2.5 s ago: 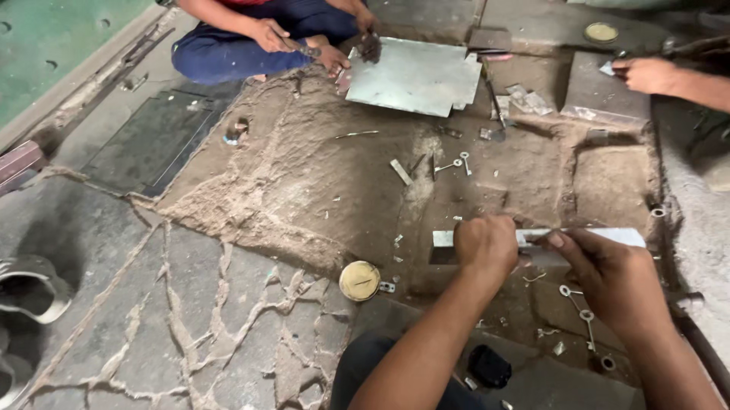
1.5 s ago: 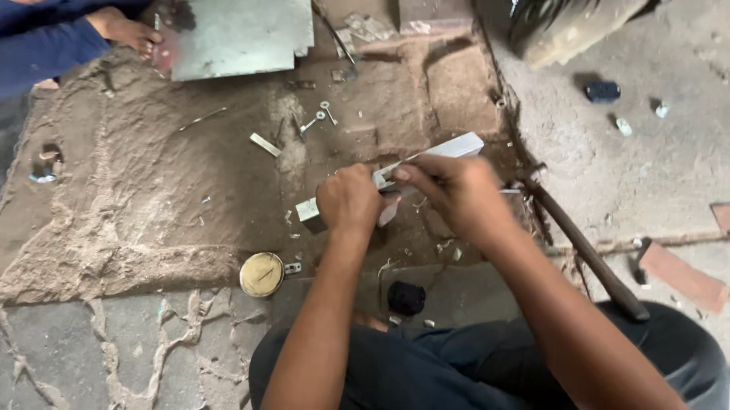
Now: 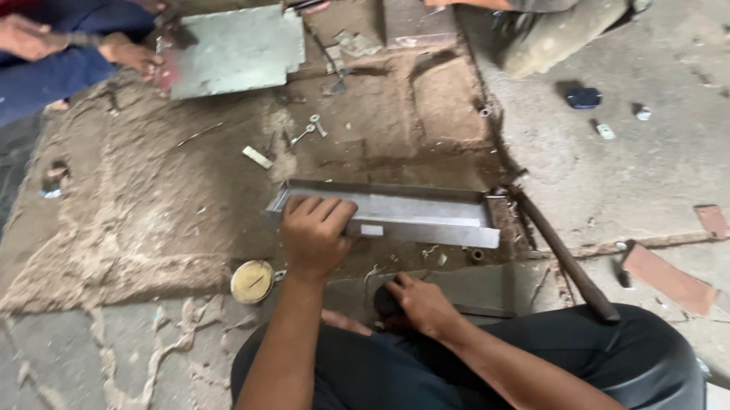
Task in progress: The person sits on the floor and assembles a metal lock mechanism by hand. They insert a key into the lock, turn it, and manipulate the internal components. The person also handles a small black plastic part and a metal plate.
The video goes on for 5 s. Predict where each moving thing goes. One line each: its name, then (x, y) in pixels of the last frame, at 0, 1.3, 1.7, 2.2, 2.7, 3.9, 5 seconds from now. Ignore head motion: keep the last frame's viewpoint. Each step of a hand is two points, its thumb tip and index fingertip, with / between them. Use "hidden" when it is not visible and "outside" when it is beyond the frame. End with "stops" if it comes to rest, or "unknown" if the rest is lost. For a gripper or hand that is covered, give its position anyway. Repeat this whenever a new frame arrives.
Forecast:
folded sheet-metal tray with rectangular slot: (386, 214) (426, 254) (425, 260) (425, 261) (423, 264) (428, 274) outside
small black lock body: (388, 301) (423, 243) (424, 246) (425, 247) (437, 250) (436, 257) (464, 233)
left hand: (355, 219)/(352, 209) (401, 247)/(413, 228) (401, 248)/(407, 245) (400, 251)/(407, 245) (397, 255)/(408, 247) (404, 255)/(408, 250) outside
right hand: (394, 323)/(393, 285) (432, 244)/(420, 232) (432, 249)/(420, 242) (434, 251)/(422, 244) (431, 279)/(424, 249) (423, 280)/(427, 250) (409, 286)/(413, 262)

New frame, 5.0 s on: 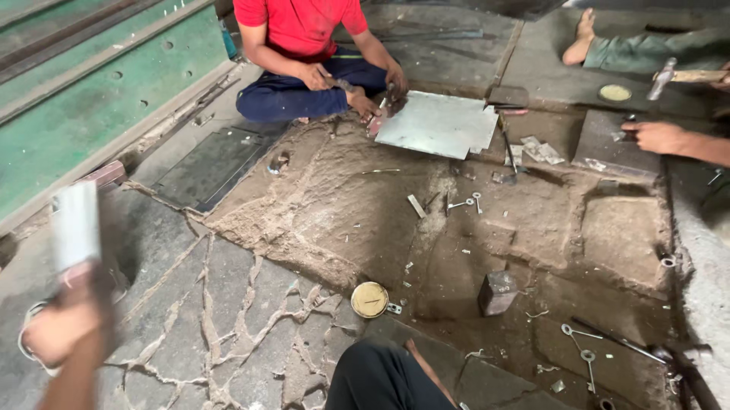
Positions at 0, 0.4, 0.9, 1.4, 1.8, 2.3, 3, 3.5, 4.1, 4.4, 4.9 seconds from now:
folded sheet-metal tray with rectangular slot: (78, 245) (513, 245) (536, 290) (520, 295) (517, 293) (523, 289) (523, 294) (525, 296) (525, 299) stops
small black lock body: (589, 388) (600, 389) outside stops
thin dark metal hand file: hidden hidden hidden hidden hidden (622, 348) (524, 281) (532, 283) (531, 289) (525, 299) (531, 295)
left hand: (137, 267)/(116, 285) (474, 271)/(462, 239) (517, 307)/(497, 272) (522, 314)/(496, 286) (514, 309)/(500, 279) (517, 307)/(503, 283) (522, 304)/(501, 286) (522, 306)/(514, 286) (520, 306)/(511, 286) (515, 292)/(510, 283) (511, 287)/(508, 284)
right hand: (501, 409)/(513, 388) outside/(519, 389) outside/(483, 403) outside outside (701, 344)/(686, 332) (544, 273)/(535, 270) (546, 275)/(539, 272) (542, 278)/(534, 274) stops

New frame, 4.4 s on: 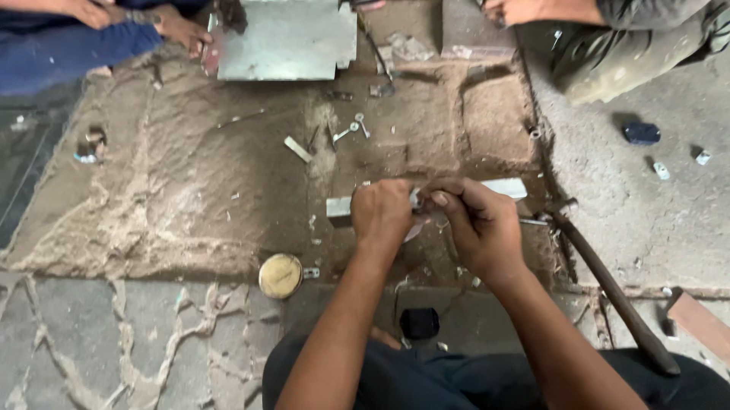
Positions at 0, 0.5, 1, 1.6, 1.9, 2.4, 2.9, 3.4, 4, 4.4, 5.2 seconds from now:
thin dark metal hand file: (423, 205) (428, 200) (428, 199) (439, 187) (426, 181) (430, 190) (432, 200) (423, 194) (423, 190) (417, 188) (420, 195)
left hand: (410, 197)/(403, 190) (406, 193)/(402, 191) (412, 205)/(402, 192) (417, 206)/(404, 191) (419, 213)/(402, 195) (411, 196)/(403, 191) (413, 209)/(403, 196) stops

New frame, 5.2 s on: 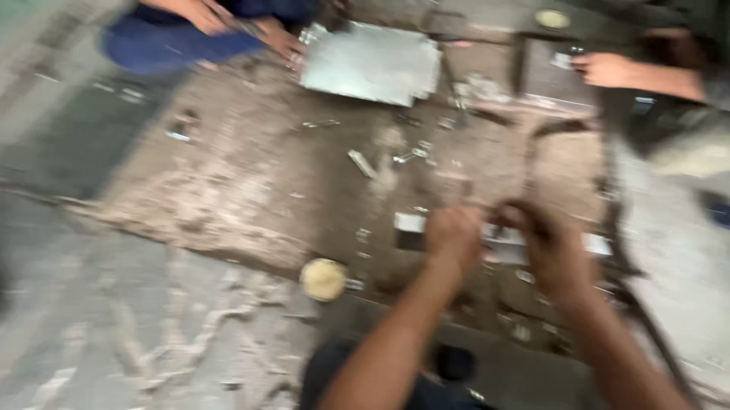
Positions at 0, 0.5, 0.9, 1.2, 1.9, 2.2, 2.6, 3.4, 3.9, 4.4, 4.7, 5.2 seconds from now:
thin dark metal hand file: (500, 225) (509, 224) (507, 236) (507, 236) (504, 229) (505, 223) (509, 229) (514, 230) (510, 238) (506, 223) (508, 227) (509, 219)
left hand: (479, 239)/(470, 221) (488, 233)/(481, 222) (481, 226)/(479, 221) (483, 218)/(482, 220) (482, 232)/(481, 227) (473, 235)/(468, 228) (484, 253)/(476, 224) (471, 224)/(475, 220) (475, 230)/(473, 228) (482, 242)/(472, 221) (483, 223)/(485, 222) (484, 217)/(484, 218)
right hand: (508, 212)/(501, 202) (535, 222)/(521, 217) (532, 226)/(525, 219) (536, 225)/(529, 218) (531, 221)/(520, 218) (533, 214)/(521, 213) (530, 208)/(516, 206) (543, 210)/(529, 205) (540, 227)/(534, 221) (524, 217)/(517, 214) (530, 216)/(521, 209) (535, 214)/(523, 212)

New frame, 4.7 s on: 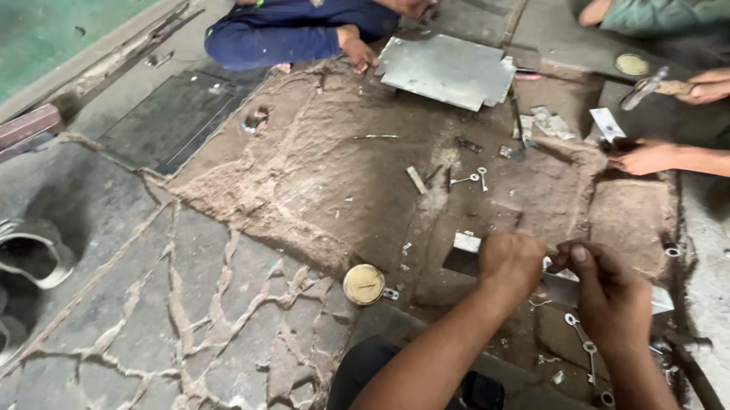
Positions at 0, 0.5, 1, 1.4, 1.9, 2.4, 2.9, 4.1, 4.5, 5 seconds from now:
folded sheet-metal tray with rectangular slot: (553, 279) (554, 271) (554, 273) (558, 285) (539, 279) (538, 268) (543, 277) (549, 273) (549, 278) (547, 281)
thin dark metal hand file: (555, 265) (557, 258) (558, 261) (561, 269) (552, 261) (558, 253) (561, 263) (566, 257) (575, 266) (567, 264)
left hand: (526, 260)/(529, 259) (528, 254)/(528, 255) (535, 269)/(531, 261) (542, 284)/(533, 262) (536, 287)/(521, 263) (530, 286)/(519, 261) (529, 264)/(524, 258) (545, 285)/(529, 259) (534, 260)/(534, 255) (535, 269)/(528, 257)

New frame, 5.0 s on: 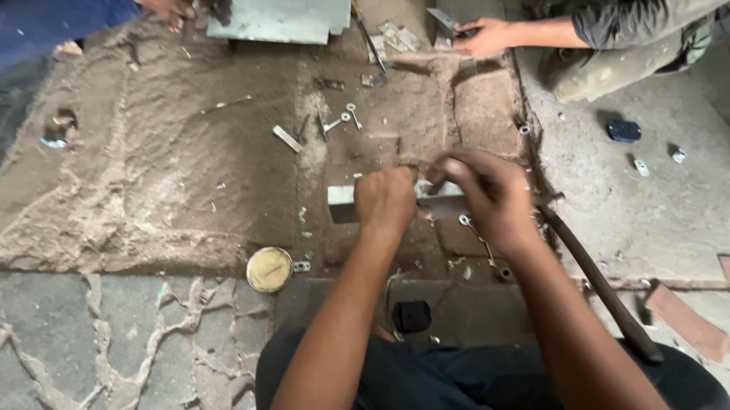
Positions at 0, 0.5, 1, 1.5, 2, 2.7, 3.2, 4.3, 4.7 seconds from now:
folded sheet-metal tray with rectangular slot: (427, 199) (426, 194) (423, 184) (421, 188) (421, 202) (425, 187) (426, 189) (418, 192) (422, 196)
thin dark metal hand file: (435, 187) (428, 180) (428, 172) (440, 173) (441, 182) (438, 174) (443, 183) (425, 180) (416, 186)
left hand: (414, 192)/(405, 181) (416, 197)/(408, 184) (404, 188)/(400, 185) (411, 188)/(402, 181) (424, 215)/(402, 190) (417, 212)/(401, 192) (396, 184)/(399, 187) (411, 192)/(400, 185) (416, 199)/(402, 189)
right hand: (448, 162)/(437, 161) (444, 165)/(435, 164) (455, 159)/(444, 161) (454, 160)/(441, 170) (447, 162)/(435, 171) (456, 159)/(442, 165) (449, 169)/(437, 173) (428, 161)/(416, 168) (433, 176)/(426, 174)

